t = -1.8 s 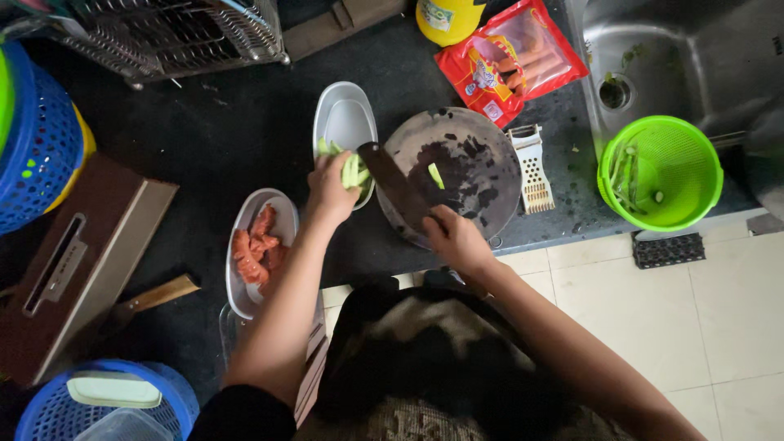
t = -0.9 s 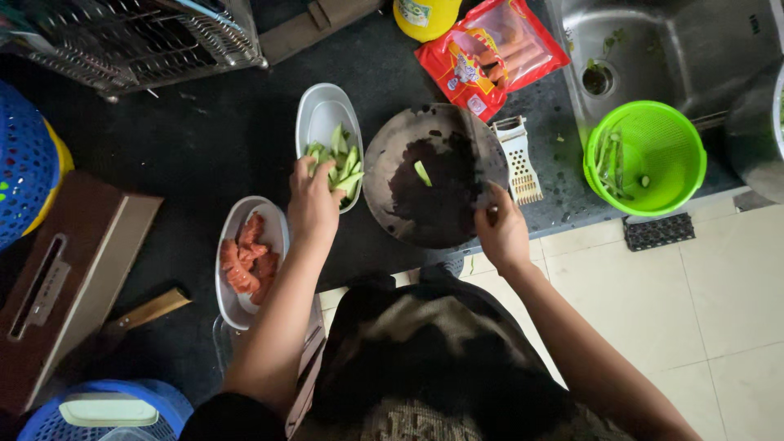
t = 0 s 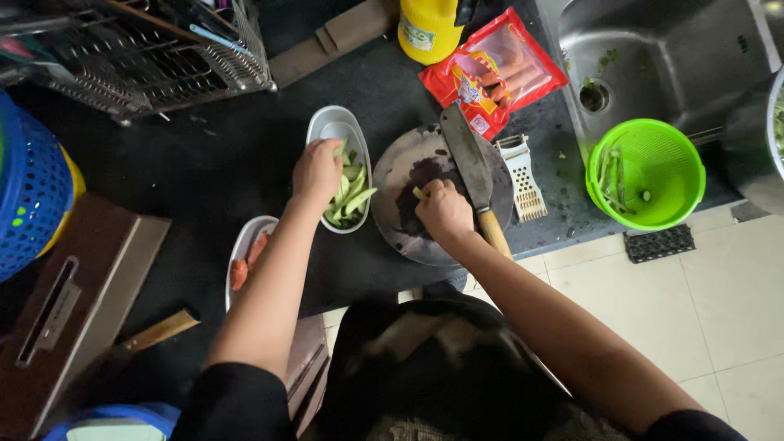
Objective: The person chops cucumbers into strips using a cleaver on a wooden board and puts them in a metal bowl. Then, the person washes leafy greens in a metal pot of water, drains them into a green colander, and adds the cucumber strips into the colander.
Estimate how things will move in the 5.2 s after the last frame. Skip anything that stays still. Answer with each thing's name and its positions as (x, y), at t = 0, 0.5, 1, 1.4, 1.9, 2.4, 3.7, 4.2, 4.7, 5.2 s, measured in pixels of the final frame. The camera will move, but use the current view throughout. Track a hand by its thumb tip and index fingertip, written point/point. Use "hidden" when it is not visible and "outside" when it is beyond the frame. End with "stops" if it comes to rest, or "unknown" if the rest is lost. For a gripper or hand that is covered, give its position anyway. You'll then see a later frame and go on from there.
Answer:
handful of cucumber strips: (350, 190) (352, 184) (358, 183) (365, 179) outside stops
single cucumber strip: (419, 194) (346, 192) hidden hidden hidden hidden hidden hidden hidden hidden
green plastic colander: (646, 174) (646, 174) (646, 174) (646, 174) (646, 174) (646, 174) (635, 152) (623, 84) (676, 113) outside
cucumber peels: (614, 179) (614, 179) (614, 179) (614, 179) (614, 179) (614, 179) (613, 162) (678, 131) (764, 91) (764, 91)
left hand: (339, 156)/(338, 143) (343, 155)/(354, 149) (349, 161)/(360, 154) (351, 162)/(360, 150) (487, 243)/(504, 227) (626, 275)/(645, 259) (595, 136)/(572, 124) (598, 179)/(576, 172) (572, 147)/(557, 142) (671, 120)/(670, 102)
right hand: (423, 199)/(428, 191) (350, 234)/(344, 203) (355, 217)/(350, 186) (349, 227)/(348, 198) (526, 247)/(523, 238) (679, 278)/(676, 266) (769, 168)/(761, 157) (648, 96)/(622, 91) (689, 162)/(676, 151) outside

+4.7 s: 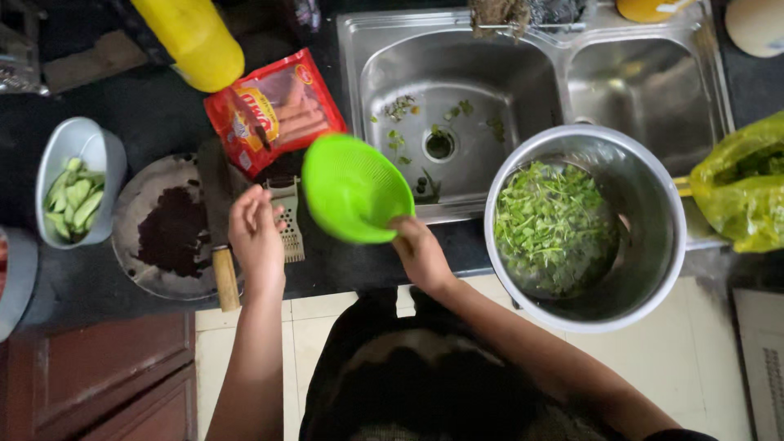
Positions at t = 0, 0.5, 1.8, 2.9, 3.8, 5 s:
green plastic colander: (358, 189) (365, 213) stops
bunch of leafy greens: (551, 223) (551, 223) (498, 254) (498, 258) (504, 257) (508, 259)
left hand: (265, 202)/(260, 194) (351, 194)/(350, 176) (466, 223)/(472, 204) (470, 239)/(473, 206) (472, 245)/(481, 206) (488, 230)/(512, 216)
right hand: (396, 240)/(388, 226) (465, 240)/(454, 227) (515, 210)/(518, 192) (510, 279)/(487, 258) (509, 264)/(518, 232) (529, 256)/(507, 230)

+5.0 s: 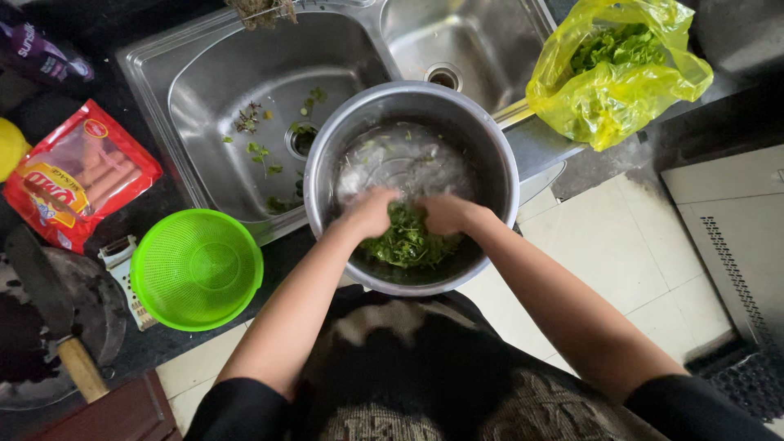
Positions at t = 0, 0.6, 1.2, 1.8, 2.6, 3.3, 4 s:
bunch of leafy greens: (408, 236) (400, 241) (399, 234) (397, 230) (426, 139) (439, 176) (437, 159)
left hand: (380, 217)/(399, 194) (369, 204)/(378, 194) (352, 222)/(356, 210) (400, 275)/(393, 209) (401, 172)/(395, 98) (239, 244)/(205, 236) (241, 282)/(239, 271)
right hand: (436, 222)/(410, 205) (405, 217)/(392, 212) (425, 208)/(406, 195) (395, 262)/(398, 218) (421, 149)/(423, 125) (440, 172)/(437, 153) (447, 154)/(438, 131)

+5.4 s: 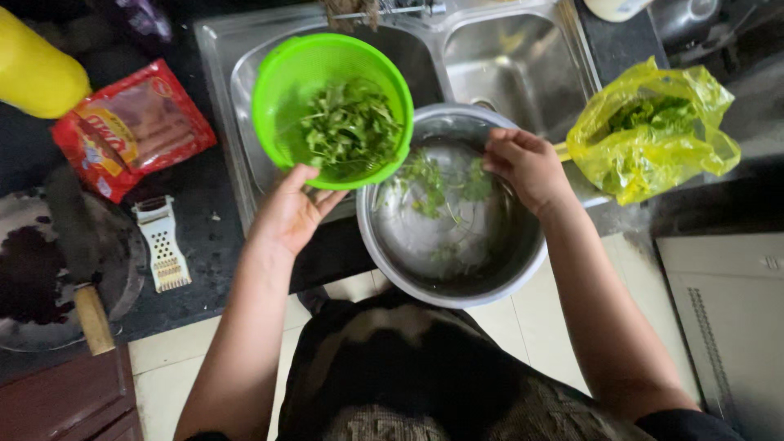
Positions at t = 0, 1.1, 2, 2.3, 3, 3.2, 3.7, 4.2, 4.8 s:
green plastic colander: (332, 111) (328, 129) (333, 136) (336, 136) (343, 144) (336, 140) (329, 131) (337, 135) (332, 139)
bunch of leafy greens: (350, 125) (330, 146) (339, 149) (343, 146) (356, 156) (348, 153) (333, 144) (337, 151) (335, 153)
left hand: (315, 170)/(319, 153) (299, 190)/(303, 172) (306, 191)/(309, 173) (310, 191)/(313, 172) (327, 192)/(312, 162) (319, 195)/(310, 166) (301, 191)/(298, 165) (305, 195)/(305, 170) (304, 198)/(304, 178)
right hand: (496, 141)/(493, 139) (446, 167)/(439, 143) (509, 128)/(502, 120) (467, 196)/(462, 188) (404, 143)/(384, 120) (462, 139)/(456, 128) (464, 203)/(468, 201) (435, 215)/(433, 211) (390, 208)/(391, 213)

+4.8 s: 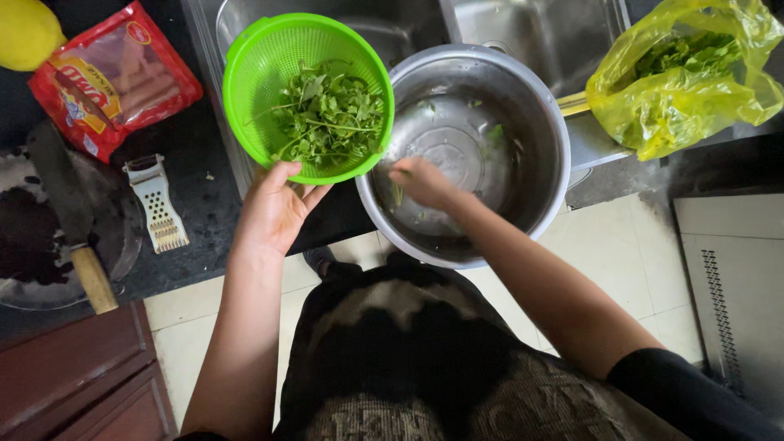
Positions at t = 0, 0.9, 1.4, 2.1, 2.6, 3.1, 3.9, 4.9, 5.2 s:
green plastic colander: (309, 99) (318, 90) (341, 95) (333, 98) (331, 96) (329, 95) (327, 99) (314, 103) (316, 100)
bunch of leafy greens: (330, 115) (338, 107) (338, 110) (337, 116) (342, 114) (345, 113) (344, 117) (334, 119) (337, 115)
left hand: (297, 165)/(297, 142) (301, 159)/(300, 131) (319, 156)/(304, 121) (316, 161)/(311, 126) (313, 162)/(304, 127) (312, 162)/(306, 129) (310, 163)/(314, 140) (302, 171)/(302, 145) (302, 170)/(300, 141)
right hand: (393, 175)/(395, 180) (465, 134)/(468, 132) (345, 130)/(332, 83) (348, 135)/(344, 112) (402, 105)/(379, 90) (473, 166)/(480, 159) (471, 144)/(479, 127) (407, 137)/(404, 135) (407, 135)/(401, 132)

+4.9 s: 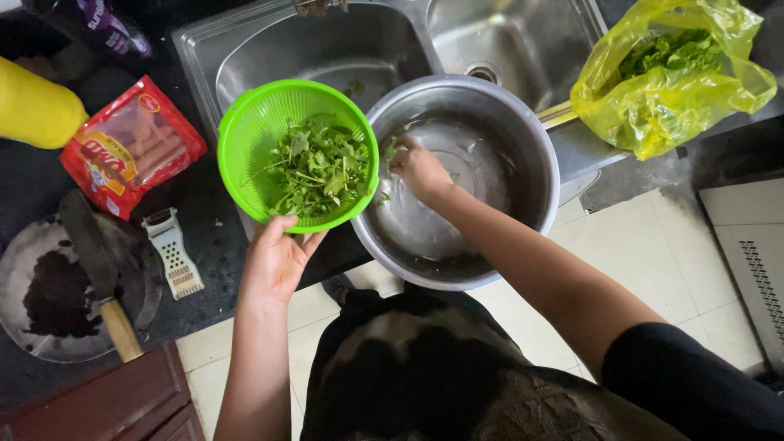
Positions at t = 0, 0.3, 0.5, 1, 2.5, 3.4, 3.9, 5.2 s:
green plastic colander: (298, 156) (299, 153) (300, 151) (309, 149) (313, 146) (298, 146) (293, 145) (224, 152)
bunch of leafy greens: (318, 167) (320, 163) (321, 162) (327, 162) (327, 156) (319, 158) (315, 157) (250, 160)
large round metal pot: (454, 183) (454, 183) (454, 183) (454, 183) (454, 183) (454, 183) (454, 183) (451, 161)
left hand: (293, 218)/(293, 193) (292, 217)/(289, 190) (293, 214)/(291, 189) (301, 209)/(305, 186) (306, 208)/(301, 178) (292, 209)/(292, 185) (290, 205)/(290, 182) (238, 213)/(234, 189)
right hand: (395, 171)/(393, 169) (394, 169)/(389, 166) (413, 144)/(411, 138) (374, 136)/(363, 127) (350, 165)/(348, 154) (429, 194)/(430, 176) (430, 207)/(436, 205) (528, 194)/(526, 196)

